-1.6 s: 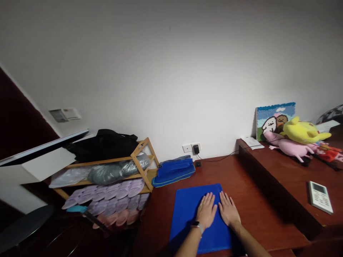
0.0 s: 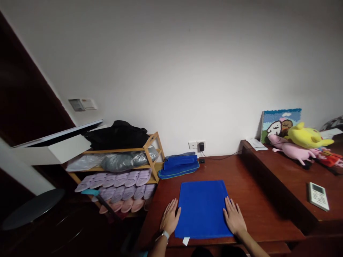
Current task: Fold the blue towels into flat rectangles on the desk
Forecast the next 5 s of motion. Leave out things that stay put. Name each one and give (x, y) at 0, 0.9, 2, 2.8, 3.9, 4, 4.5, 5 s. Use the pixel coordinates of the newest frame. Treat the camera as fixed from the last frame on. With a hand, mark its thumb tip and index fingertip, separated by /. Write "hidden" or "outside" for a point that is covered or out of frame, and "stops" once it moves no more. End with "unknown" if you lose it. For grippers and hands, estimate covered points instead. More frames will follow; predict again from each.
left hand: (179, 208)/(178, 200) (199, 210)/(196, 199) (190, 211)/(188, 199) (180, 225)/(179, 212) (227, 226)/(226, 211) (227, 227)/(225, 212) (182, 225)/(179, 213) (181, 211)/(179, 202)
right hand: (224, 209)/(225, 198) (224, 208)/(224, 198) (228, 218)/(228, 206) (228, 219)/(228, 207) (229, 225)/(227, 212) (229, 225)/(226, 212) (229, 226)/(228, 212) (229, 222)/(228, 210)

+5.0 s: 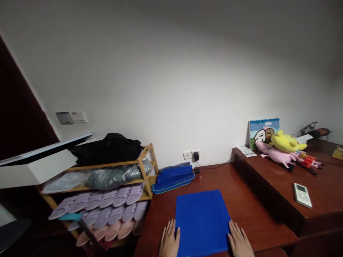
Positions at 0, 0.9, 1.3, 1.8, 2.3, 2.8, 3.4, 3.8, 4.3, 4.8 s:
left hand: (178, 227)/(176, 218) (177, 228)/(176, 219) (196, 207)/(196, 199) (201, 199)/(197, 192) (177, 213)/(176, 205) stops
right hand: (229, 234)/(226, 221) (217, 198)/(218, 190) (217, 197)/(217, 189) (217, 198)/(218, 190) (217, 199)/(218, 191) (218, 202)/(219, 194) stops

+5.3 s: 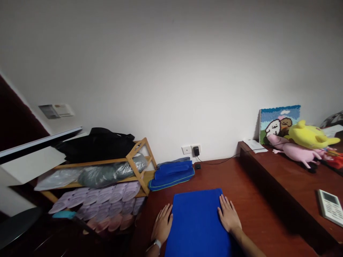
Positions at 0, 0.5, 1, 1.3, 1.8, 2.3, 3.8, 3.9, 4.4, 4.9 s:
left hand: (171, 213)/(172, 204) (171, 214)/(173, 204) (184, 206)/(187, 198) (218, 206)/(217, 195) (171, 214)/(169, 204) (171, 214)/(169, 204) (171, 219)/(168, 209) stops
right hand: (219, 207)/(220, 196) (219, 207)/(220, 197) (219, 208)/(220, 197) (219, 209)/(220, 198) (219, 209)/(221, 198) (218, 200)/(219, 191) (218, 199)/(219, 190) (218, 200)/(219, 190) (219, 201)/(220, 192) (220, 210)/(221, 199)

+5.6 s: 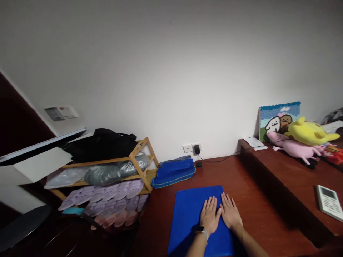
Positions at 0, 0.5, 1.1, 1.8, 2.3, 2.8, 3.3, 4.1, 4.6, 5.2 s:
left hand: (218, 208)/(216, 197) (175, 226)/(173, 213) (176, 226)/(174, 213) (212, 220)/(211, 206) (181, 226)/(179, 212) (173, 231)/(172, 218) (173, 230)/(173, 217) (212, 239)/(208, 220) (168, 239)/(168, 226) (167, 238)/(168, 226)
right hand: (221, 205)/(221, 195) (221, 206)/(223, 195) (224, 217)/(225, 205) (224, 216)/(224, 204) (224, 216)/(224, 204) (225, 218)/(225, 206) (226, 230)/(227, 215) (226, 229)/(225, 214) (226, 231)/(226, 216) (228, 237)/(227, 221)

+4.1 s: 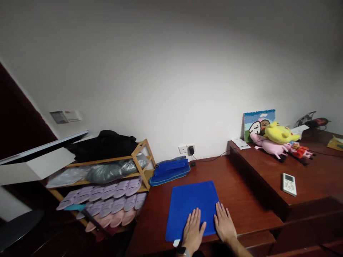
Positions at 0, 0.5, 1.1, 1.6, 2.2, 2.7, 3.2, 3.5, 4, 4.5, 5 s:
left hand: (203, 224)/(200, 210) (165, 227)/(165, 217) (164, 227)/(164, 218) (197, 214)/(196, 204) (166, 223)/(166, 214) (165, 224)/(165, 214) (178, 210)/(178, 203) (204, 208)/(201, 198) (166, 219)/(164, 209) stops
right hand: (215, 216)/(215, 205) (215, 217)/(216, 206) (217, 222)/(216, 210) (216, 220)/(215, 208) (217, 222)/(217, 210) (215, 209)/(215, 199) (215, 207)/(215, 198) stops

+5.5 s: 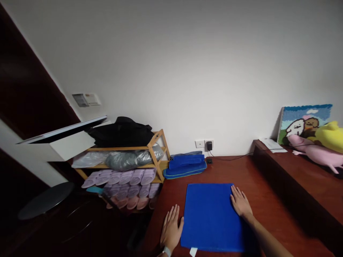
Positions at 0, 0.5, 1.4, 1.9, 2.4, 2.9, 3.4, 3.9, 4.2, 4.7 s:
left hand: (181, 217)/(179, 205) (180, 216)/(179, 205) (201, 194)/(197, 186) (182, 204)/(180, 196) (182, 205)/(180, 196) (181, 204)/(180, 196) (226, 190)/(224, 181) (208, 190)/(205, 181) (189, 200)/(186, 191) (182, 207)/(183, 201)

